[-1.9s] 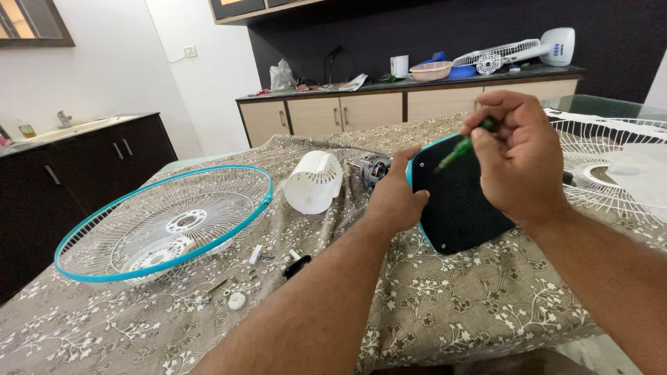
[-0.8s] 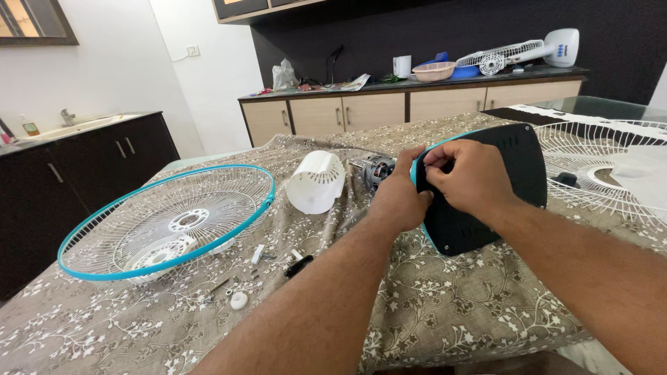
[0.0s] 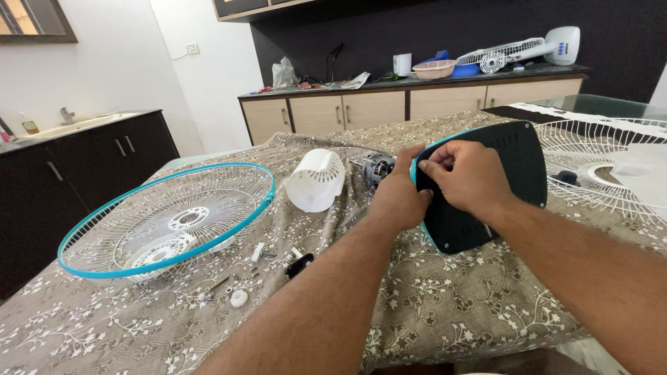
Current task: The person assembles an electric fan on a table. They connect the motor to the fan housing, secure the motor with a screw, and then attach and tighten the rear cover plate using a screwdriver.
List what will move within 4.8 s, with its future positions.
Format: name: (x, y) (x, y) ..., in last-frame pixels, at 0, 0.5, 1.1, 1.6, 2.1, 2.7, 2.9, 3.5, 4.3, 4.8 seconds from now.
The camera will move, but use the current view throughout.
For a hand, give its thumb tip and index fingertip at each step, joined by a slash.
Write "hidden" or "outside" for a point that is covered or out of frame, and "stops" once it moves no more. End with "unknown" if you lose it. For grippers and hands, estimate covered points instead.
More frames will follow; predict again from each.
green screwdriver: (487, 229) (485, 230) (485, 228) (487, 228) (470, 239) (483, 285) (483, 290) (484, 294) (484, 293) (490, 273)
small silver screw: hidden hidden hidden hidden (426, 193) (427, 239) (419, 245) hidden hidden hidden
left hand: (428, 196)/(417, 147) (429, 195)/(416, 145) (441, 235)/(429, 218) (439, 235)/(426, 215) (438, 236)/(420, 213) (424, 243)/(427, 239) (418, 249)/(418, 249) (259, 274)/(255, 269) (253, 277)/(250, 271) (415, 264)/(405, 247)
right hand: (422, 165)/(433, 165) (422, 168)/(433, 169) (426, 161)/(438, 160) (429, 161)/(439, 160) (434, 188)/(434, 195) (434, 238)/(437, 249) (431, 244)/(428, 255) (426, 246)/(426, 260) (430, 244)/(428, 257) (468, 220)/(470, 235)

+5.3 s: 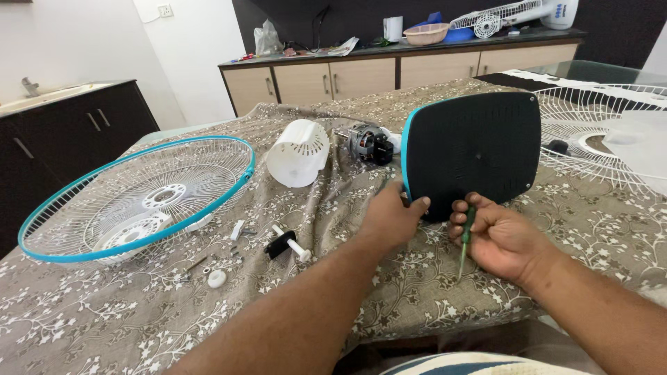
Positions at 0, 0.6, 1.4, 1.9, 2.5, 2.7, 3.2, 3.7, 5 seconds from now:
green screwdriver: (466, 234) (421, 203) (418, 241) (426, 228) (427, 232) (428, 219) stops
black and teal fan base with motor: (475, 155) (455, 154) stops
small silver screw: (426, 213) (426, 213) (426, 213) (426, 213) (426, 213) (426, 213) (399, 209) stops
left hand: (425, 200)/(410, 189) (397, 212)/(390, 186) (398, 210)/(396, 190) (397, 211)/(392, 190) (398, 212)/(391, 191) (399, 214)/(391, 190) (398, 217)/(397, 203) stops
right hand: (470, 226)/(471, 200) (447, 202)/(451, 209) (419, 227)/(406, 243) (429, 217)/(415, 233) (420, 218)/(416, 232) (430, 209)/(415, 220) (425, 213)/(427, 223) (416, 203)/(430, 227) (429, 220)/(431, 213)

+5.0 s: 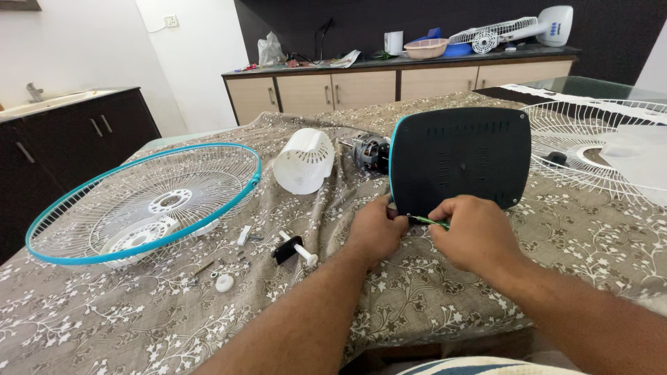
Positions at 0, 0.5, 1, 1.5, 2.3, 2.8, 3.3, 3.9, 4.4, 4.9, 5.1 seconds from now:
green screwdriver: (431, 222) (430, 222) (427, 220) (429, 220) (423, 220) (428, 222) (429, 220) (435, 223) (432, 219) (415, 213) (415, 213)
right hand: (434, 227)/(436, 221) (431, 223)/(438, 209) (429, 220)/(440, 203) (427, 221)/(437, 200) (430, 219)/(438, 200) (431, 223)/(432, 199) (426, 220)/(432, 196) (423, 225)/(438, 200) (422, 233)/(432, 233) (406, 218)/(418, 230) (407, 217)/(418, 230)

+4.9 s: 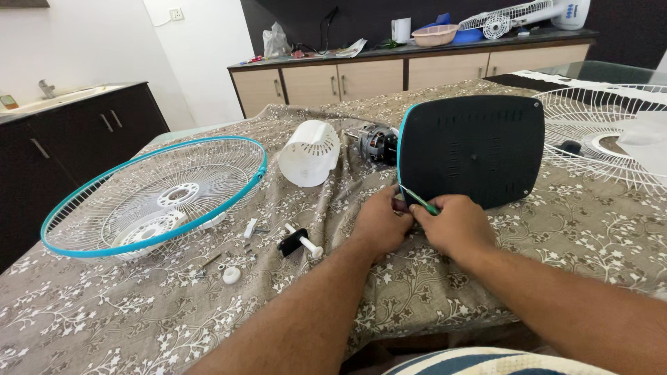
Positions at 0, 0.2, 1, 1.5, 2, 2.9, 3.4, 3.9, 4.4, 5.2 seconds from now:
green screwdriver: (423, 203) (423, 203) (425, 204) (424, 205) (427, 204) (435, 195) (420, 212) (412, 222) (409, 225) (418, 216)
small silver screw: hidden hidden hidden hidden hidden (417, 199) (401, 219) (390, 231) hidden hidden
left hand: (411, 217)/(409, 195) (411, 216)/(405, 191) (410, 218)/(403, 189) (410, 217)/(405, 190) (409, 218)/(406, 186) (409, 217)/(394, 181) (404, 222)/(404, 216) (390, 236)/(389, 237) (245, 239)/(230, 228) (239, 259)/(210, 235)
right hand: (414, 208)/(427, 221) (414, 207)/(426, 221) (416, 209)/(428, 217) (416, 211)/(429, 211) (420, 212)/(428, 206) (421, 200)/(420, 206) (406, 220)/(406, 220) (394, 235)/(395, 232) (393, 233)/(406, 231) (401, 219)/(411, 232)

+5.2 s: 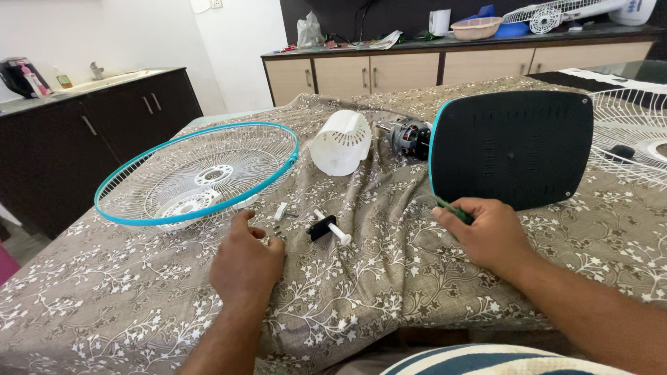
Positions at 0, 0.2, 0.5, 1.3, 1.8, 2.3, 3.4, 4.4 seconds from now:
green screwdriver: (455, 211) (503, 179) (617, 167) (546, 175) (530, 206) (480, 213) (466, 231) (464, 231)
black and teal fan base with motor: (511, 154) (511, 154) (511, 155) (446, 155) stops
small silver screw: (568, 194) (568, 194) (568, 194) (568, 194) (568, 194) hidden (484, 215) (485, 214)
left hand: (274, 240)/(248, 215) (278, 242)/(253, 218) (279, 241)/(256, 219) (283, 240)/(269, 231) (289, 227)/(277, 219) (463, 237)/(455, 231) (456, 237)/(454, 239) (453, 233)/(447, 246)
right hand: (437, 213)/(446, 227) (489, 181)/(486, 209) (557, 170)/(589, 178) (508, 183)/(525, 192) (527, 186)/(515, 203) (462, 214)/(457, 242) (502, 173)/(487, 177) (502, 174)/(488, 177)

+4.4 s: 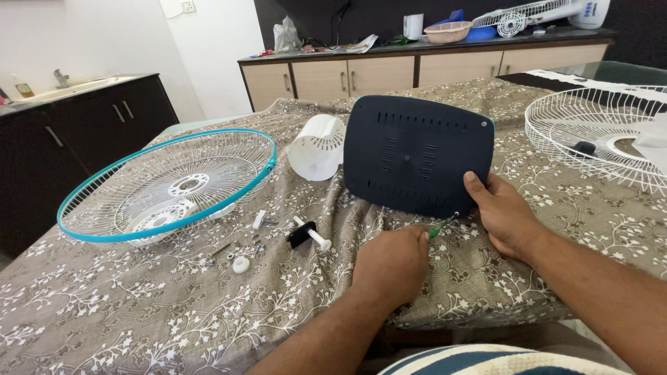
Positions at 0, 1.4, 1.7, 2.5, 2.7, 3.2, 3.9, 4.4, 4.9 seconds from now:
green screwdriver: (436, 231) (443, 222) (440, 227) (444, 225) (445, 225) (447, 224) (447, 221) (447, 219) (434, 230)
left hand: (425, 234)/(420, 246) (440, 222)/(420, 251) (444, 240)/(420, 235) (447, 228)/(430, 238) (453, 231)/(428, 229) (444, 222)/(429, 220) (446, 233)/(425, 216) (436, 211)/(426, 214) (437, 242)/(418, 230)

